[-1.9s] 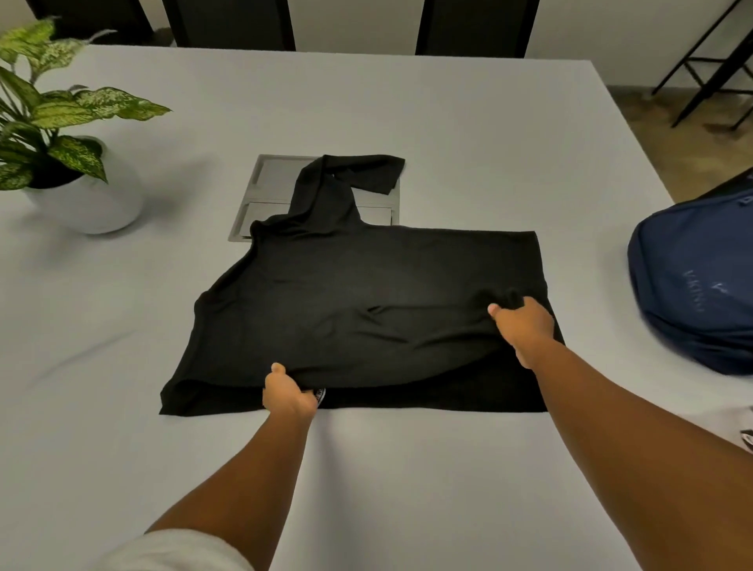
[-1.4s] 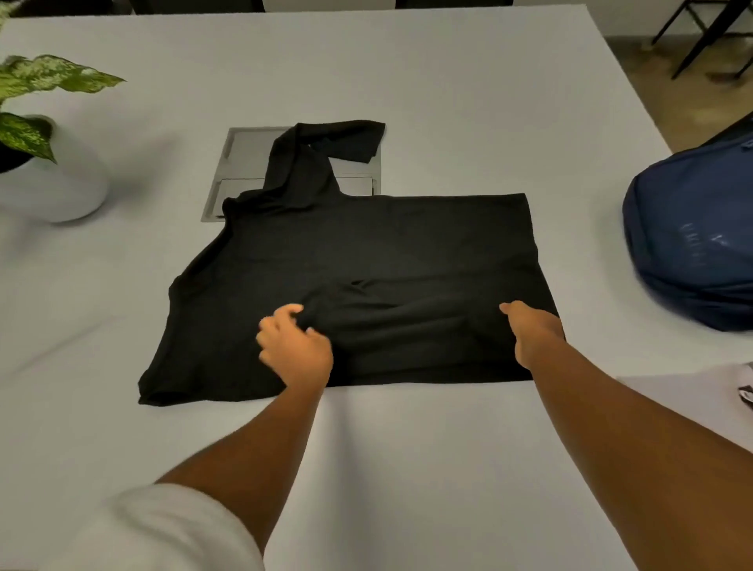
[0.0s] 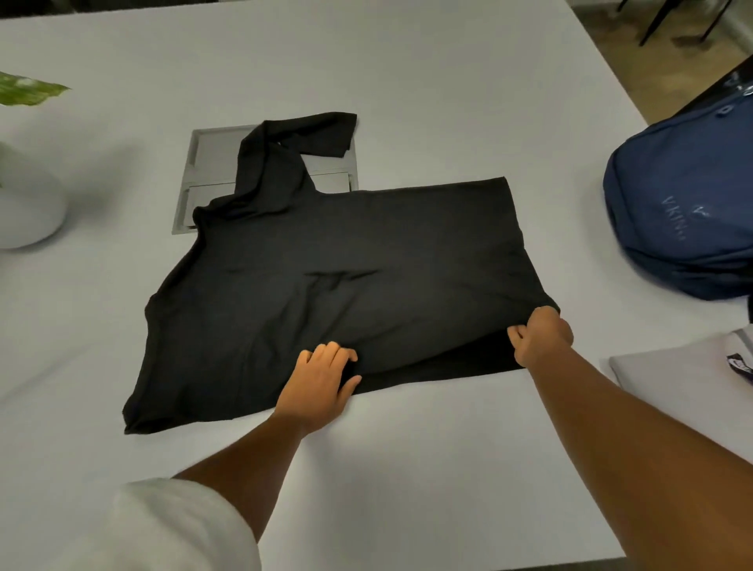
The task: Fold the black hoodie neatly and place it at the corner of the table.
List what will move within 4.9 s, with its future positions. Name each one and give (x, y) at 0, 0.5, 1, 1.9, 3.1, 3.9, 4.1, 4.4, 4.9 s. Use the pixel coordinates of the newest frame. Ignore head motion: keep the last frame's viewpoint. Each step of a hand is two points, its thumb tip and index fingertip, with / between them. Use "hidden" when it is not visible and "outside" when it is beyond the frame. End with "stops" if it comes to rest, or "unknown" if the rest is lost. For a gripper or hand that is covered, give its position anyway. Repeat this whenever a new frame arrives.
black hoodie: (346, 285) (348, 289) (345, 289) (383, 222) (357, 281) stops
left hand: (358, 376)/(353, 362) (292, 404)/(316, 400) (366, 349)/(363, 354) (576, 247)/(539, 273) (400, 315)/(379, 282) (340, 312)/(327, 287) (294, 316)/(278, 291) (291, 319)/(279, 295) (319, 330)/(301, 302)
right hand: (534, 314)/(538, 313) (541, 341)/(543, 352) (544, 322)/(546, 337) (554, 311)/(564, 292) (440, 307)/(449, 285) (377, 306)/(382, 284) (375, 306)/(381, 282) (372, 306)/(381, 281) (387, 306)/(399, 281)

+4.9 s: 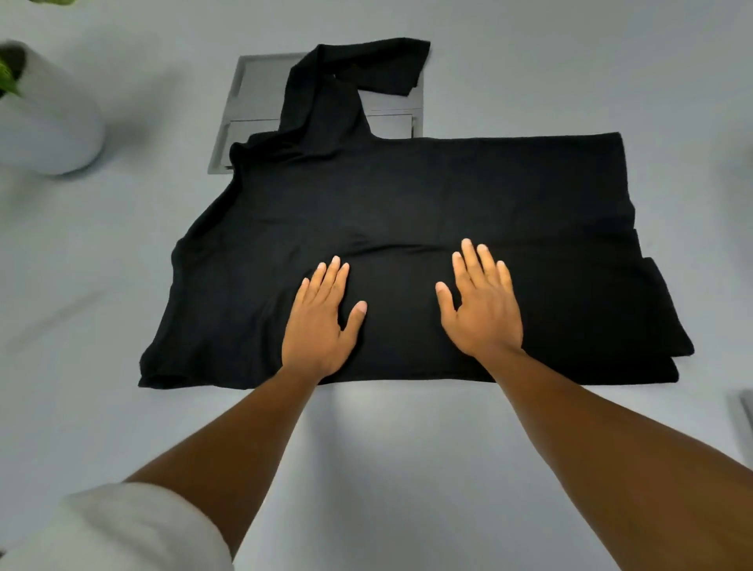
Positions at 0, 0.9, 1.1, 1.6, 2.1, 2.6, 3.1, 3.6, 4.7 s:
black hoodie: (409, 253) (407, 314) (406, 334) (405, 353) (397, 350) (400, 340) (400, 340) (397, 335) (408, 421)
left hand: (359, 301)/(341, 266) (363, 369)/(343, 323) (360, 393)/(339, 345) (351, 417)/(330, 370) (329, 368)/(315, 338) (395, 252)/(372, 225) (371, 240)/(366, 212) (352, 220)/(370, 198) (281, 383)/(274, 377)
right hand: (444, 283)/(461, 254) (519, 358)/(555, 326) (525, 386)/(561, 354) (531, 415)/(574, 383) (552, 374)/(587, 353) (527, 257)/(542, 234) (561, 243)/(582, 219) (529, 223)/(525, 192) (672, 367)/(644, 329)

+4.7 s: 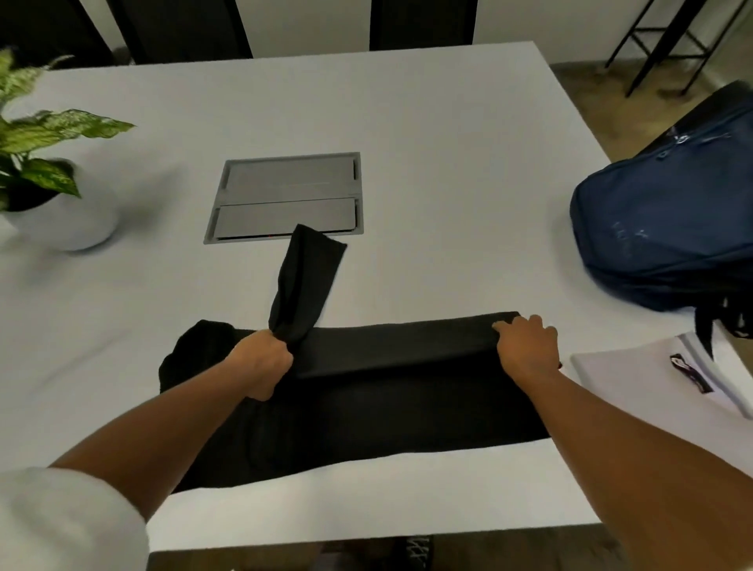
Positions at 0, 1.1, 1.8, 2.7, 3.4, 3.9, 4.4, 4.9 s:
black hoodie: (359, 391) (353, 405) (358, 402) (358, 402) (336, 400) (279, 405) (281, 408) (298, 425)
left hand: (271, 377)/(266, 375) (338, 446)/(300, 453) (375, 392)/(352, 359) (340, 379)/(316, 355) (262, 361)/(261, 354) (203, 335)/(215, 328) (204, 434)/(213, 420) (201, 454)/(227, 402)
right hand: (512, 338)/(500, 320) (502, 427)/(501, 389) (407, 391)/(417, 360) (463, 369)/(485, 350) (280, 340)/(288, 349) (214, 295)/(215, 288) (211, 238)/(213, 238) (248, 269)/(238, 266)

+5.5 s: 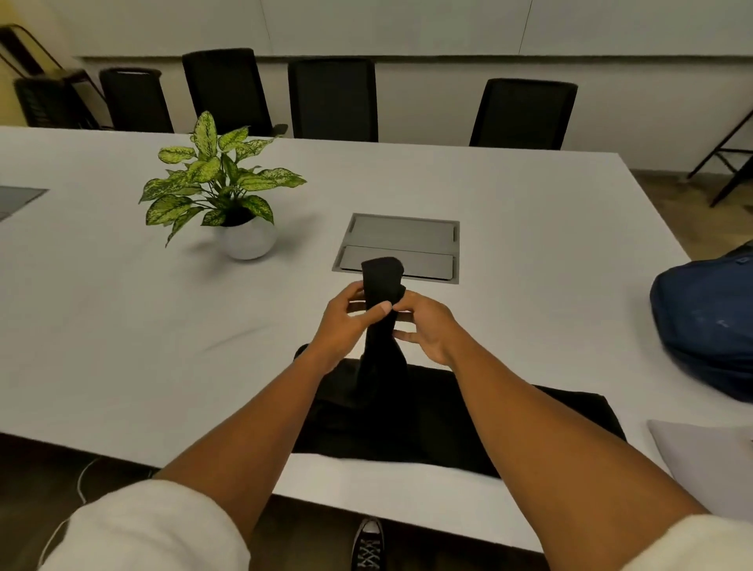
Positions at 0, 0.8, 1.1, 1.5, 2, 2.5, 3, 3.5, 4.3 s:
black hoodie: (438, 418) (424, 420) (423, 422) (441, 409) (442, 399) (441, 414) (438, 414) (435, 418) (445, 415)
left hand: (387, 300)/(375, 282) (327, 196)/(337, 195) (344, 219)/(352, 223) (387, 301)/(371, 294) (455, 427)/(460, 411) (459, 468)/(466, 459) (466, 477)/(473, 467) (474, 461)/(473, 461) (340, 391)/(321, 395)
right hand: (395, 306)/(388, 296) (386, 250)/(380, 244) (366, 264)/(361, 259) (449, 293)/(446, 286) (553, 338)/(557, 328) (600, 406)/(604, 395) (613, 446)/(619, 441) (594, 456)/(618, 452) (380, 439)/(395, 429)

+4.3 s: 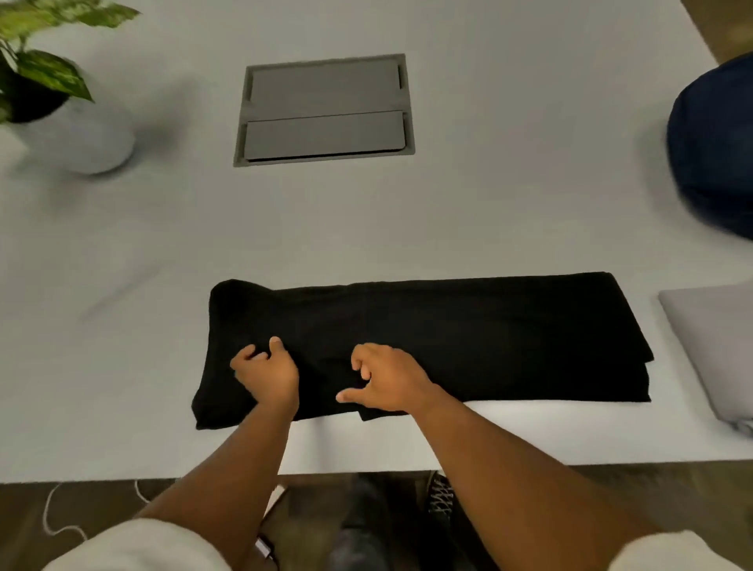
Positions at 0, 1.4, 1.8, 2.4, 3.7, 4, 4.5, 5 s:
left hand: (277, 339)/(256, 347) (277, 313)/(270, 303) (260, 299)/(263, 305) (371, 322)/(358, 301) (382, 338)/(354, 306) stops
right hand: (339, 394)/(357, 373) (367, 321)/(366, 304) (387, 292)/(383, 286) (393, 314)/(396, 298) (573, 301)/(569, 293) (578, 298)/(581, 282) (457, 318)/(458, 298) (527, 302)/(557, 279)

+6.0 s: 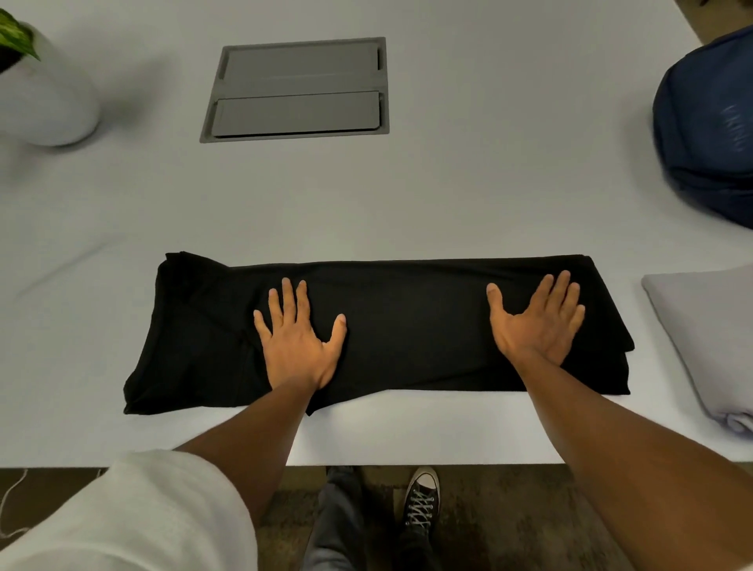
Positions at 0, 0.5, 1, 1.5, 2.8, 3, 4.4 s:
left hand: (338, 314)/(296, 284) (328, 313)/(298, 284) (268, 303)/(242, 274) (267, 303)/(235, 273) (171, 322)/(142, 315) (150, 322)/(121, 332) (355, 302)/(340, 282)
right hand: (497, 288)/(556, 277) (357, 307)/(363, 281) (278, 302)/(290, 278) (287, 305)/(316, 273) (249, 320)/(268, 299) (219, 329)/(239, 297) (457, 323)/(497, 318)

